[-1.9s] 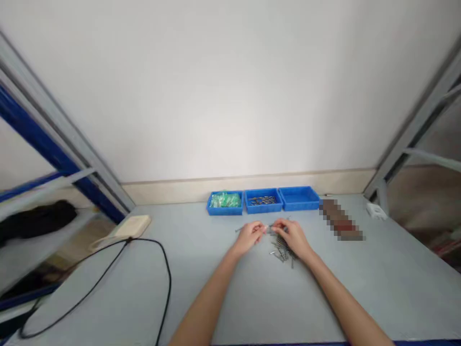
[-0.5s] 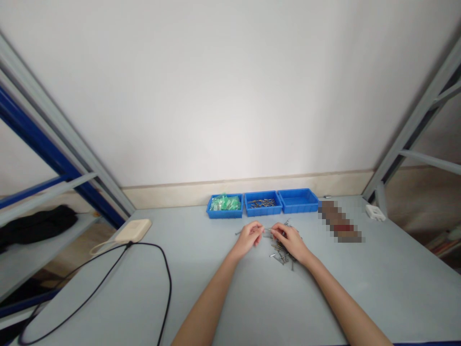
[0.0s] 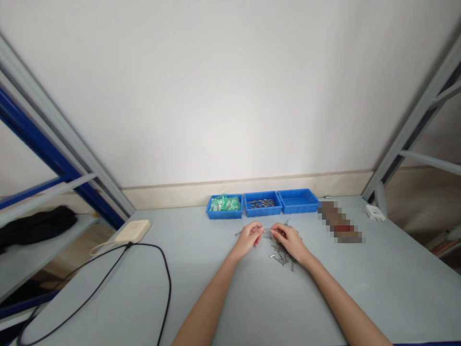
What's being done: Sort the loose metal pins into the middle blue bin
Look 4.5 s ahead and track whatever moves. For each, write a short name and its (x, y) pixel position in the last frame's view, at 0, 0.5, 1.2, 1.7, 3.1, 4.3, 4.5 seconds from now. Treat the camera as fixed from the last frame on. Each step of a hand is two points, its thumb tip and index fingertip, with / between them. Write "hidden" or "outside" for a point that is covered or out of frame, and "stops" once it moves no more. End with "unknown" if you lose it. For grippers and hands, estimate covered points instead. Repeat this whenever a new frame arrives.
right hand: (271, 231)/(271, 237) (271, 230)/(272, 237) (271, 231)/(273, 242) (273, 222)/(272, 228) (275, 241)/(272, 240) (270, 237)/(268, 237) (269, 234)/(266, 234)

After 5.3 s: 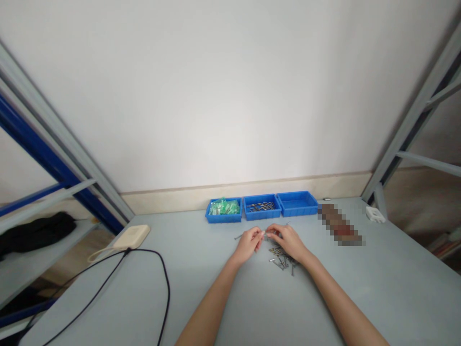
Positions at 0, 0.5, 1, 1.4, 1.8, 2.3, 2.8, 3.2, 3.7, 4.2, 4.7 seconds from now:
right hand: (267, 234)/(265, 234) (269, 233)/(267, 237) (269, 231)/(267, 236) (269, 231)/(272, 242) (268, 233)/(269, 239) (268, 232)/(271, 243) stops

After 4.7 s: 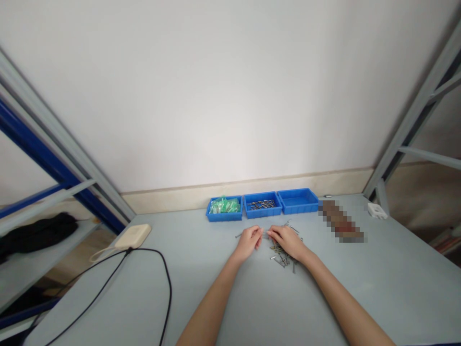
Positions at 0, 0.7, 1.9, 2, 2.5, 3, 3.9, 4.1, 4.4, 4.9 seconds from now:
metal pin: (265, 231) (266, 230) (255, 204) hidden hidden hidden hidden hidden hidden hidden
right hand: (268, 231)/(270, 241) (268, 232)/(268, 237) (258, 204)/(261, 206) (260, 203)/(261, 204) (279, 250)/(273, 246) (269, 239)/(267, 243) (269, 231)/(265, 235) (268, 230)/(267, 236) stops

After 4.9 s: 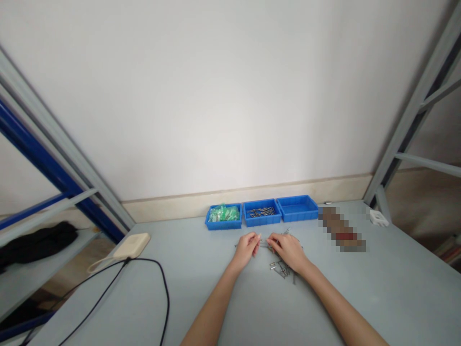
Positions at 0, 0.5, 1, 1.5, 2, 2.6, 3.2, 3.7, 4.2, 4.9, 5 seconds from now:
metal pin: (264, 239) (264, 239) (264, 239) (264, 239) (264, 240) (264, 239) (262, 233) (253, 212) hidden hidden hidden
left hand: (262, 234)/(258, 246) (262, 234)/(257, 247) (262, 235)/(258, 245) (263, 236)/(260, 240) (263, 234)/(257, 247) (262, 234)/(258, 247) (258, 231)/(257, 242) (255, 228)/(259, 241) (256, 229)/(260, 241) (263, 236)/(261, 241) (262, 235)/(261, 238)
right hand: (268, 240)/(269, 247) (268, 240)/(268, 248) (268, 241)/(268, 246) (267, 242)/(268, 246) (267, 242)/(268, 249) (267, 242)/(267, 249) (265, 232)/(266, 239) (256, 211)/(257, 215) (276, 255)/(271, 249) (266, 238)/(265, 242) (267, 236)/(265, 241)

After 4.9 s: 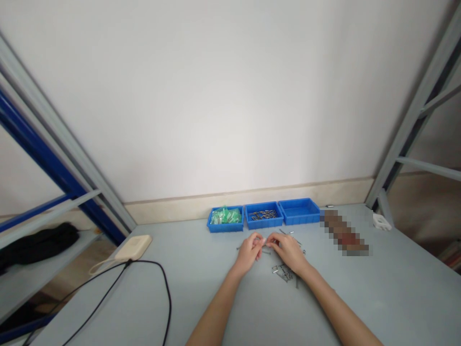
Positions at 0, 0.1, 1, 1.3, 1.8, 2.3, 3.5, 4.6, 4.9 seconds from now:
metal pin: (266, 242) (265, 240) (265, 239) (266, 239) (265, 240) (266, 240) (259, 209) hidden hidden
right hand: (268, 241)/(267, 246) (269, 239)/(267, 244) (270, 236)/(271, 246) (269, 239)/(269, 244) (268, 239)/(270, 247) (269, 237)/(271, 247) (262, 209)/(263, 214) (282, 253)/(284, 252) (279, 256)/(278, 255)

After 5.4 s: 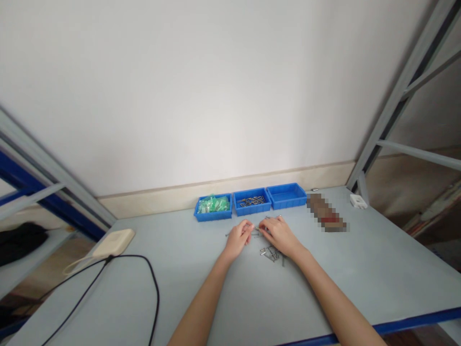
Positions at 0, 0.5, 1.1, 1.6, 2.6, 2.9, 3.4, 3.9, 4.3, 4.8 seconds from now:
metal pin: (257, 228) (256, 227) (255, 227) (255, 226) (255, 226) (255, 228) (254, 219) hidden hidden hidden
left hand: (254, 225)/(253, 232) (256, 227)/(253, 232) (252, 223)/(249, 234) (252, 222)/(249, 234) (252, 222)/(250, 232) (252, 223)/(249, 234) (246, 218)/(250, 230) (246, 218)/(249, 229) (249, 220)/(251, 231) (254, 226)/(251, 235)
right hand: (260, 230)/(260, 231) (259, 227)/(259, 231) (259, 226)/(261, 235) (260, 226)/(261, 234) (259, 225)/(259, 233) (260, 227)/(259, 235) (258, 217)/(259, 226) (262, 228)/(263, 226) (267, 242)/(267, 242) (259, 226)/(258, 230)

